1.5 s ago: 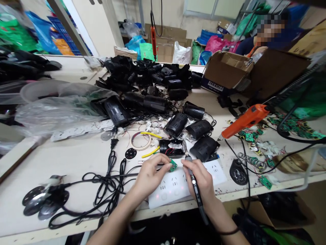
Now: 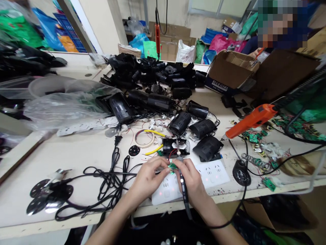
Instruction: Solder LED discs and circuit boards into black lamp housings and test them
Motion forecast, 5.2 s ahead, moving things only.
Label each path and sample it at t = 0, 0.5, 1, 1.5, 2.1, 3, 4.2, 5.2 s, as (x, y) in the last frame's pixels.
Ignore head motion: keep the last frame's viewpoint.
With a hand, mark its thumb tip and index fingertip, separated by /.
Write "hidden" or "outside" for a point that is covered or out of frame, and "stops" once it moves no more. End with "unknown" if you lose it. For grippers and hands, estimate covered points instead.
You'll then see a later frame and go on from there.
black soldering iron: (183, 185) (186, 188) (184, 188) (183, 188) (206, 198) (207, 204) (204, 206) (209, 205)
left hand: (169, 167)/(168, 173) (165, 171)/(163, 177) (162, 174)/(159, 175) (163, 173)/(160, 177) (167, 172)/(166, 179) (166, 175)/(165, 179) stops
right hand: (178, 171)/(172, 160) (172, 174)/(170, 162) (168, 171)/(168, 161) (171, 171)/(171, 162) (193, 188)/(189, 180) (195, 199)/(189, 190) (191, 199)/(185, 191) (197, 198)/(191, 189)

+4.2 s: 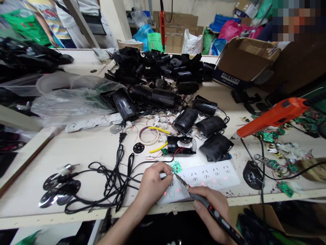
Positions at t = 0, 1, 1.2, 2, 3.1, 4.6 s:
black soldering iron: (211, 211) (217, 211) (218, 211) (218, 209) (213, 207) (218, 216)
right hand: (197, 202)/(190, 193) (203, 202)/(197, 192) (204, 202)/(198, 192) (205, 200)/(198, 191) (198, 199)/(191, 191) (206, 207)/(197, 198)

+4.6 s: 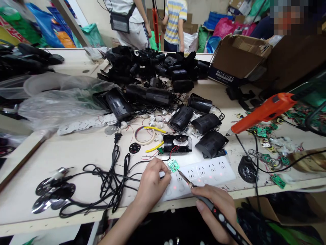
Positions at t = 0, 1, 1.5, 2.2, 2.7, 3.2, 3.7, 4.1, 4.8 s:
black soldering iron: (214, 211) (267, 188) (294, 177) stops
black power cord with plug: (121, 184) (121, 184) (121, 184) (129, 157) (186, 150) (186, 159) (184, 160) (185, 160) (188, 159)
left hand: (166, 172)/(167, 176) (169, 174)/(170, 179) (76, 177)/(88, 173) (137, 159)/(119, 161) (188, 171)/(187, 160) (163, 198)/(162, 171) (163, 197)/(165, 177) (175, 194)/(178, 175) (175, 192)/(177, 176)

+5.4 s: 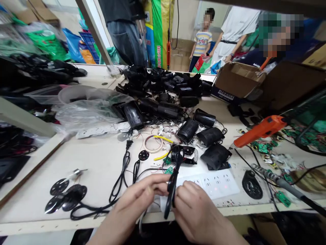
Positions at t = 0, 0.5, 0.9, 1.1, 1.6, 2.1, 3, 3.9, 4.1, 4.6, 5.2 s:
black soldering iron: (285, 185) (285, 185) (285, 185) (285, 185) (307, 199) (262, 215) (220, 208) (215, 205) (215, 206) (214, 205) (219, 207)
black power cord with plug: (173, 180) (139, 175) (109, 170) stops
black perforated LED disc: (188, 151) (188, 151) (188, 151) (188, 151) (188, 151) (189, 163) (183, 161) stops
right hand: (174, 205)/(175, 214) (185, 190)/(179, 194) (210, 186)/(204, 189) (257, 197)/(255, 206) (283, 186)/(281, 179) (250, 213)/(244, 206) (201, 197)/(202, 189) (196, 193)/(197, 186) (199, 196)/(198, 188) (197, 193)/(197, 186) (201, 198)/(202, 189)

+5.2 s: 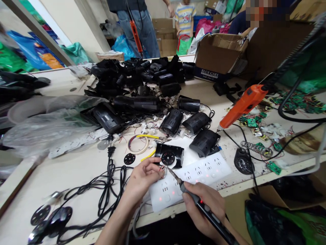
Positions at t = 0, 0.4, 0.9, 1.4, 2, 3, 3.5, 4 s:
black soldering iron: (201, 204) (204, 199) (204, 197) (207, 196) (206, 197) (205, 200) (200, 199) (201, 201)
right hand: (187, 194)/(185, 186) (187, 187)/(184, 184) (187, 185)/(185, 181) (191, 186)/(189, 182) (189, 186)/(186, 181) (190, 191)/(187, 184) (184, 189)/(182, 182) (185, 189)/(182, 183)

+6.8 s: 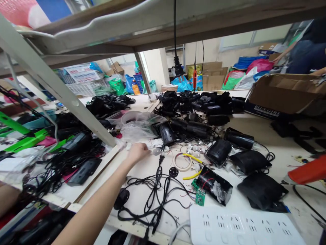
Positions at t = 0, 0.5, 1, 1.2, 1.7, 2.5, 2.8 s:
white LED disc: hidden (142, 150) (178, 179) (221, 211) (254, 220) (243, 209) (247, 213)
left hand: (148, 148)/(146, 145) (145, 149)/(145, 150) (169, 178)/(171, 186) (205, 202)/(211, 214) (228, 205)/(223, 194) (235, 217)/(232, 199) (202, 188)/(202, 182)

